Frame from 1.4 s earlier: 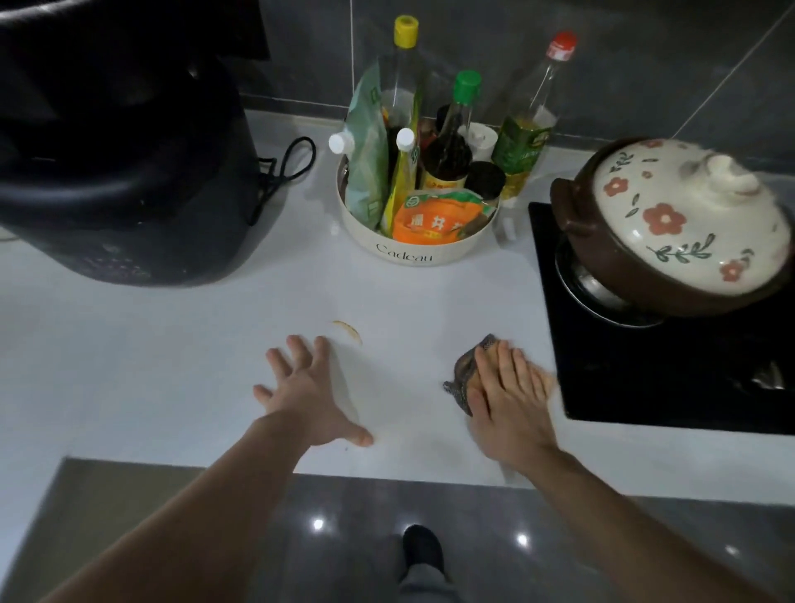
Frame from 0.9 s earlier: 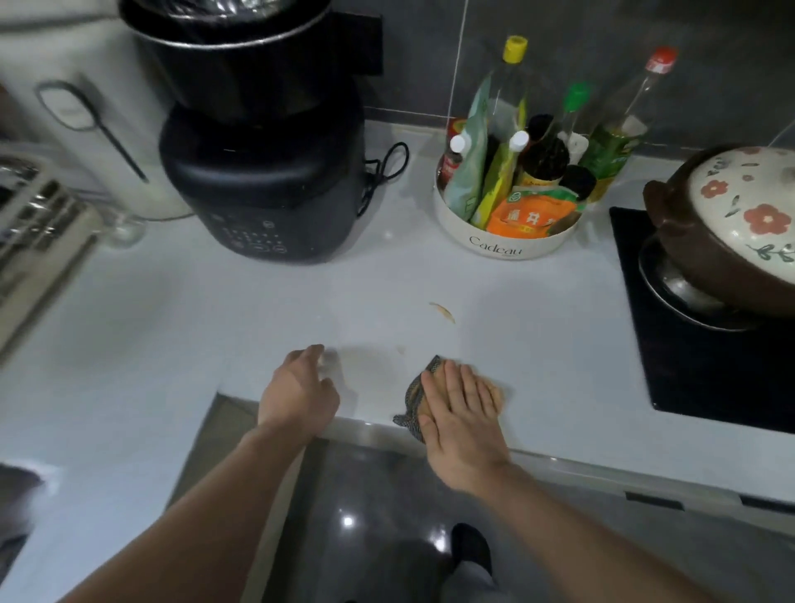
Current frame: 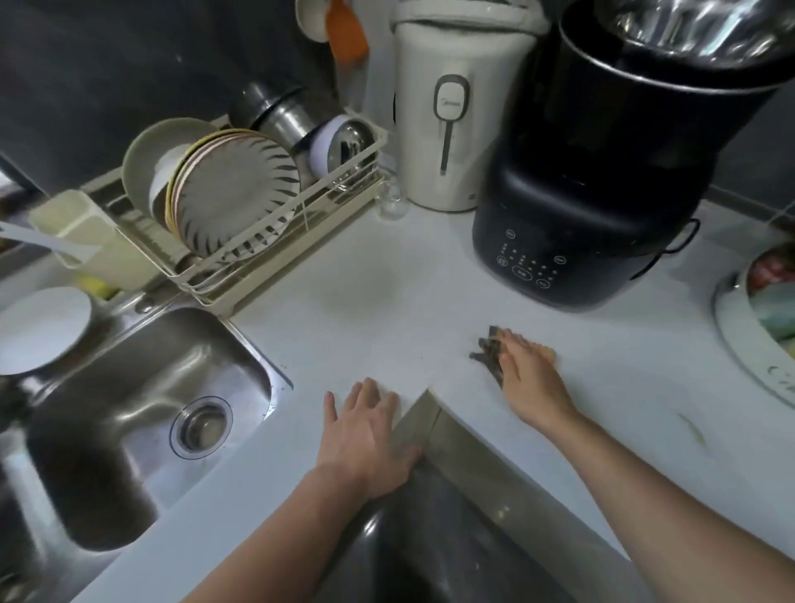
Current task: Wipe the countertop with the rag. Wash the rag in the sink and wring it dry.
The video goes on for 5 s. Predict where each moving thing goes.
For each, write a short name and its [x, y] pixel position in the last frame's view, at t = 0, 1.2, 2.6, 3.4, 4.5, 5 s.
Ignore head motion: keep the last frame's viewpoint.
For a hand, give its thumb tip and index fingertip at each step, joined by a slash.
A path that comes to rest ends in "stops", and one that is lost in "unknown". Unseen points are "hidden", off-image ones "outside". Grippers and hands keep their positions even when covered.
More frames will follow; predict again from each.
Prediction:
brown rag with dark trim: [509, 356] [313, 362] [117, 407] outside outside outside
left hand: [421, 441]/[396, 395] [341, 460]/[322, 408] [35, 471]/[101, 448] outside outside outside
right hand: [504, 350]/[497, 323] [311, 372]/[294, 353] [129, 403]/[89, 395] outside outside outside

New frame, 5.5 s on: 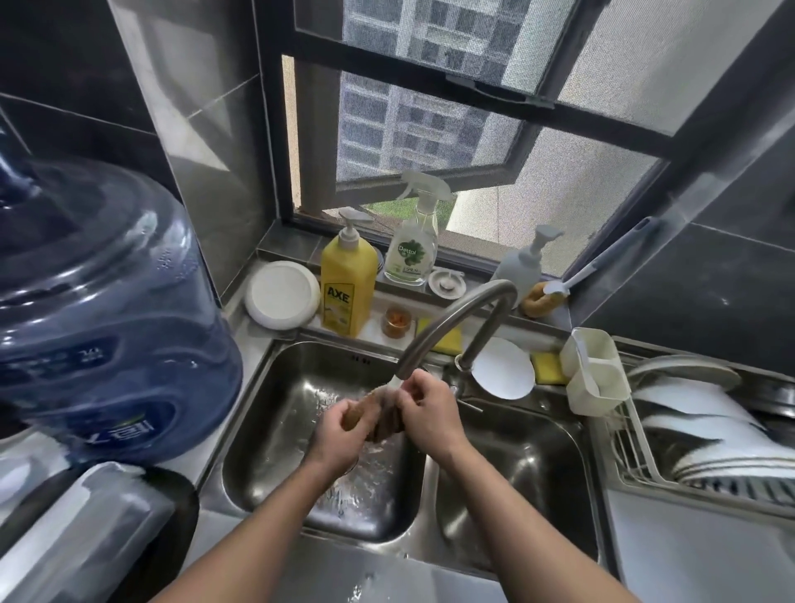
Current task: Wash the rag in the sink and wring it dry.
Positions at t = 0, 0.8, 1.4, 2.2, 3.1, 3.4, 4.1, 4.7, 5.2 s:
brown rag with dark trim: [379, 416] [379, 427] [362, 429] [380, 428] [365, 424] [370, 441] [368, 439] [367, 443] [370, 452]
left hand: [386, 401]/[369, 421] [365, 410]/[370, 408] [318, 388]/[327, 379] [359, 462]/[342, 413] [329, 411]/[326, 417] [368, 407]/[372, 415] [354, 426]/[363, 426] [357, 395]/[380, 412] [378, 404]/[389, 418]
right hand: [401, 392]/[403, 401] [395, 387]/[391, 393] [396, 414]/[407, 430] [419, 390]/[406, 391] [405, 403]/[414, 418] [369, 437]/[355, 432] [385, 405]/[374, 418] [366, 402]/[364, 424] [368, 399]/[362, 420]

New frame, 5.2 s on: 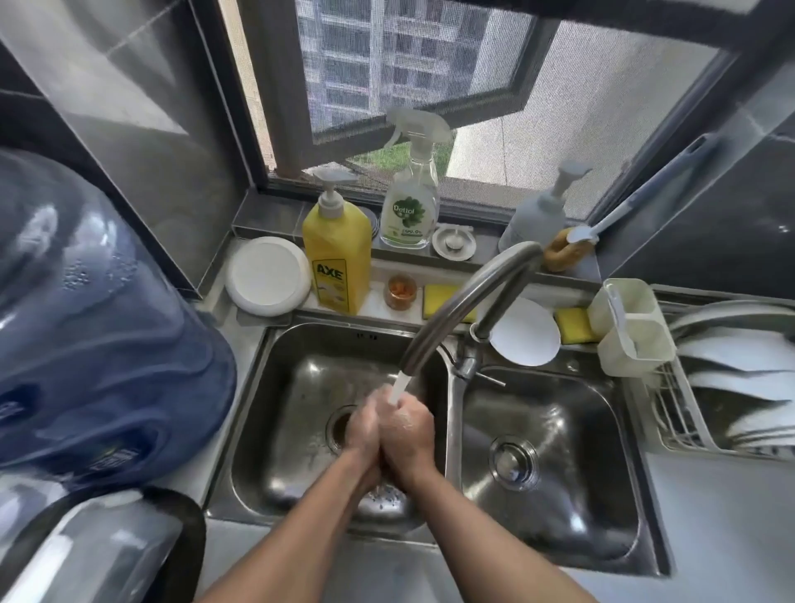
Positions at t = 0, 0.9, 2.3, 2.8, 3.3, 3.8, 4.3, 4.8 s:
brown rag with dark trim: [384, 448] [389, 444] [381, 435] [389, 452] [384, 440] [390, 425] [384, 418] [393, 431]
left hand: [388, 392]/[402, 407] [365, 381]/[386, 400] [358, 388]/[360, 421] [384, 377]/[400, 398] [378, 410]/[396, 421] [383, 434]/[383, 408] [368, 380]/[392, 405] [349, 380]/[365, 417]
right hand: [375, 390]/[372, 413] [405, 388]/[397, 417] [403, 396]/[405, 434] [393, 381]/[389, 407] [391, 428]/[380, 427] [398, 413]/[392, 414] [398, 386]/[378, 405] [413, 387]/[409, 424]

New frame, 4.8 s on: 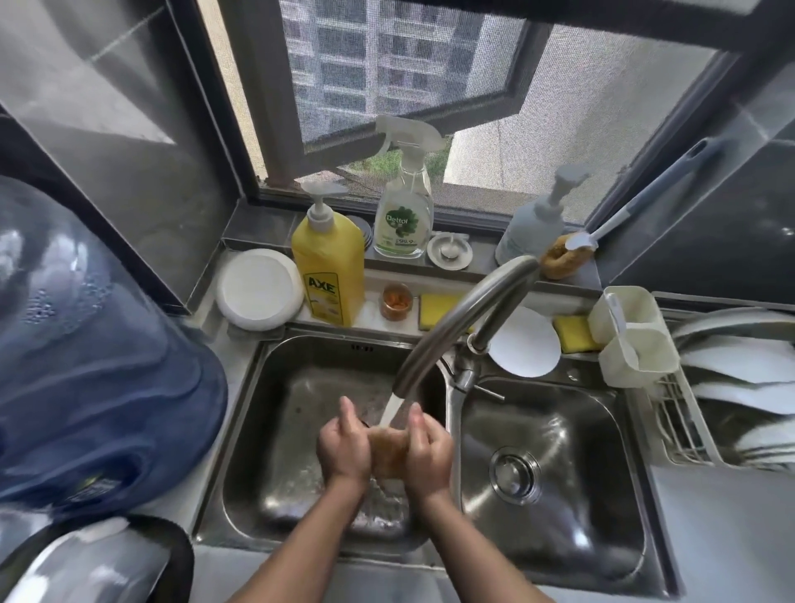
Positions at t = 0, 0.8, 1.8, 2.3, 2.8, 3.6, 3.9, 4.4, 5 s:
brown rag with dark trim: [388, 451] hidden [393, 437] [379, 461] [386, 460] [382, 456] [384, 458] [387, 464] [431, 460]
left hand: [342, 397]/[358, 436] [371, 389]/[389, 417] [365, 392]/[379, 425] [370, 409]/[393, 434] [402, 425]/[388, 434] [362, 406]/[387, 434] [379, 400]/[388, 437] [385, 412]/[388, 443] [422, 446]/[428, 439]
right hand: [407, 405]/[404, 445] [381, 398]/[379, 430] [426, 379]/[414, 420] [372, 484]/[352, 465] [384, 460]/[374, 470] [479, 419]/[481, 413] [488, 411]/[489, 404] [496, 393]/[494, 387] [430, 460]/[427, 450]

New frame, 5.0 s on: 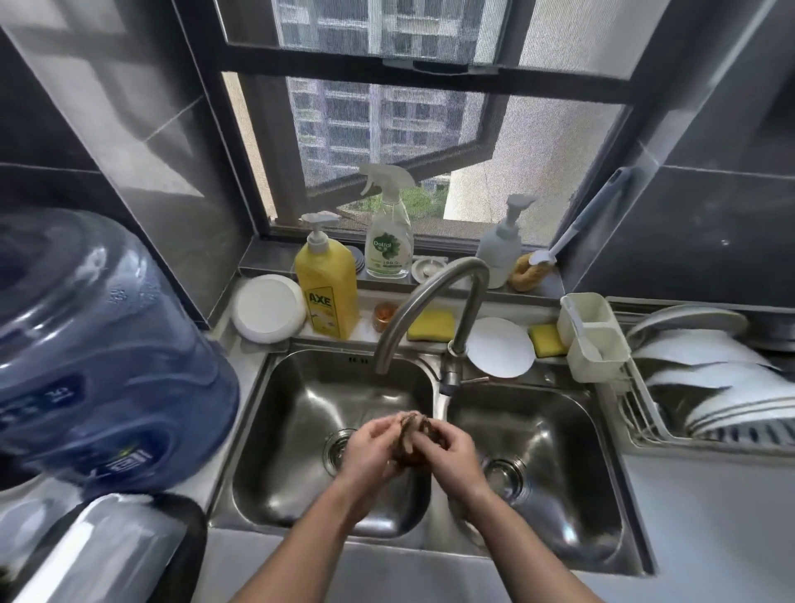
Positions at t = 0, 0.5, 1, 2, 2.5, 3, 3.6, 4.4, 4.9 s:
brown rag with dark trim: [411, 439] [417, 443] [427, 446] [468, 470] [462, 450] [447, 496] [446, 467] [453, 429] [426, 460]
left hand: [403, 426]/[409, 423] [389, 435]/[392, 438] [411, 423]/[424, 435] [444, 463]/[444, 407] [423, 471]/[400, 475] [449, 415]/[463, 425] [429, 415]/[436, 414] [445, 410]/[449, 405] [362, 425]/[362, 425]
right hand: [410, 438]/[407, 429] [441, 428]/[434, 428] [440, 407]/[435, 420] [439, 395]/[438, 412] [523, 370]/[509, 381] [447, 429]/[439, 421] [462, 434]/[462, 423] [445, 460]/[451, 413] [465, 485]/[468, 465]

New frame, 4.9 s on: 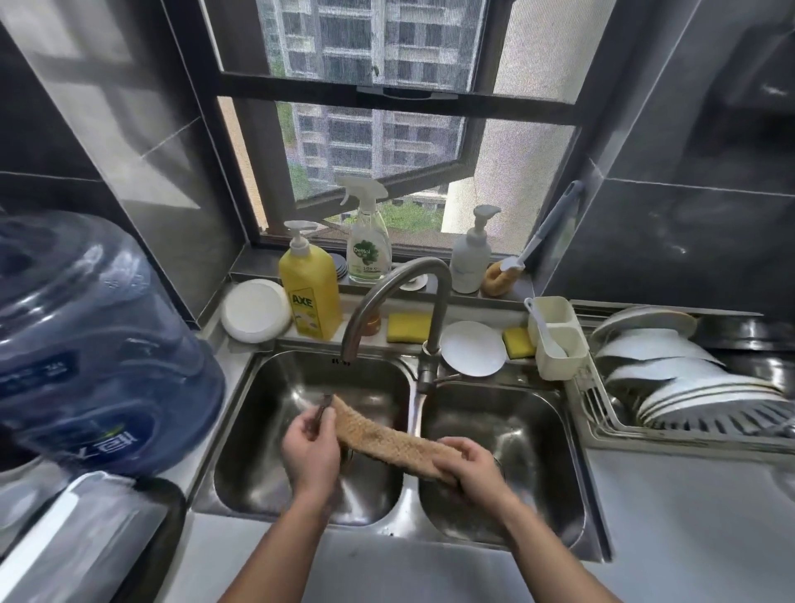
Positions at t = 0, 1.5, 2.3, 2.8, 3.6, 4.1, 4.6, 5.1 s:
brown rag with dark trim: [390, 444] [396, 436] [386, 444] [394, 443] hidden hidden [389, 418] [379, 419]
left hand: [331, 411]/[331, 410] [390, 416]/[402, 432] [373, 462]/[381, 426] [375, 490]/[377, 456] [371, 438]/[368, 438] [377, 450]/[371, 455] [382, 394]/[380, 412] [385, 413]/[382, 409]
right hand: [425, 467]/[431, 451] [397, 458]/[386, 438] [385, 427]/[380, 439] [384, 472]/[389, 463] [387, 453]/[382, 451] [390, 451]/[390, 448] [372, 441]/[371, 433] [392, 402]/[372, 422]

